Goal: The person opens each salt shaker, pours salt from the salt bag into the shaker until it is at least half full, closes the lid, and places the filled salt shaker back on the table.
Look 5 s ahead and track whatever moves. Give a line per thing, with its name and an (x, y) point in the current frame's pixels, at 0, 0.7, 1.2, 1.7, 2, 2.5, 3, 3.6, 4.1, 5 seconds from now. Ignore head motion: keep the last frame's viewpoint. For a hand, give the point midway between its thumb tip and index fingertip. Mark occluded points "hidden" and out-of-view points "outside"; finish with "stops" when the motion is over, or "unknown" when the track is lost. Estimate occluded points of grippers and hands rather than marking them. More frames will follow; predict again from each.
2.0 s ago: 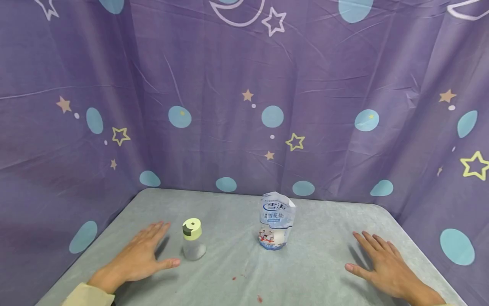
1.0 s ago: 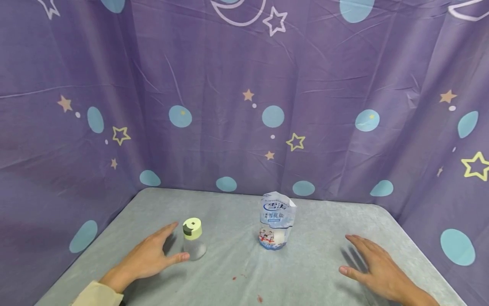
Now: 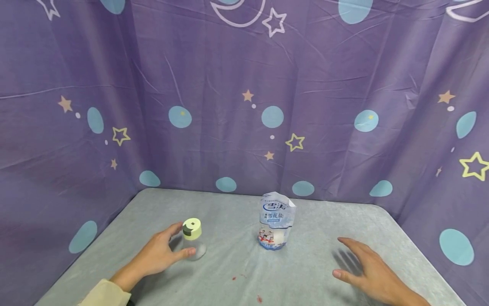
clear glass salt shaker jar: (194, 247) (194, 247) (194, 246) (194, 246) (195, 247) (198, 250) (203, 254) (208, 257) (211, 261) (219, 266)
pale yellow-green shaker lid: (192, 228) (192, 228) (192, 228) (192, 228) (194, 229) (198, 232) (202, 236) (207, 240) (211, 242) (219, 248)
left hand: (183, 235) (189, 237) (189, 239) (191, 243) (193, 244) (197, 247) (201, 251) (205, 256) (209, 258) (218, 264)
right hand: (330, 255) (322, 259) (318, 261) (316, 262) (315, 263) (313, 266) (312, 267) (310, 269) (308, 269) (306, 271)

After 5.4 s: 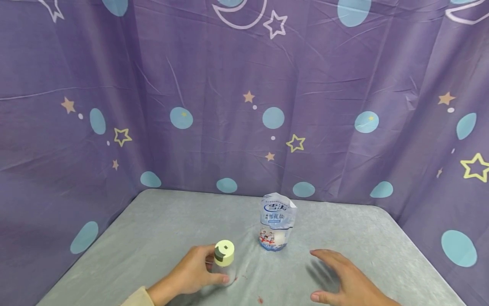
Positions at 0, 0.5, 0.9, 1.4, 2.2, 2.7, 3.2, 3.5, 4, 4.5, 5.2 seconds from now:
clear glass salt shaker jar: (224, 270) (227, 273) (231, 275) (236, 279) (243, 284) (247, 287) (251, 288) (253, 289) (256, 291) (259, 292) (263, 293)
pale yellow-green shaker lid: (224, 252) (228, 254) (231, 256) (237, 260) (244, 264) (248, 266) (252, 268) (254, 269) (258, 270) (261, 272) (267, 274)
left hand: (224, 268) (227, 271) (230, 272) (236, 277) (243, 282) (247, 285) (250, 288) (253, 288) (255, 290) (258, 291) (263, 293)
right hand: (305, 273) (302, 275) (301, 274) (298, 276) (293, 275) (289, 275) (285, 276) (283, 276) (279, 274) (275, 275) (270, 276)

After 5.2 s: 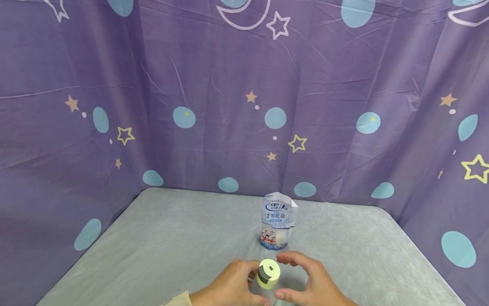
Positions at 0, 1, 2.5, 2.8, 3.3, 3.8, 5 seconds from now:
pale yellow-green shaker lid: (268, 273) (271, 274) (282, 274) stops

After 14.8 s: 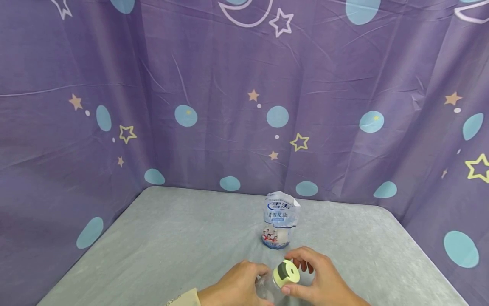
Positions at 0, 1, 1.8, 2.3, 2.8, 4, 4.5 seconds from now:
pale yellow-green shaker lid: (287, 274) (287, 274) (291, 270) (297, 269) (299, 270) (303, 274) (307, 276)
left hand: (267, 298) (269, 297) (268, 297) (262, 299) (258, 298) (257, 296) (252, 292)
right hand: (278, 275) (278, 272) (284, 267) (287, 266) (290, 268) (293, 275) (296, 277)

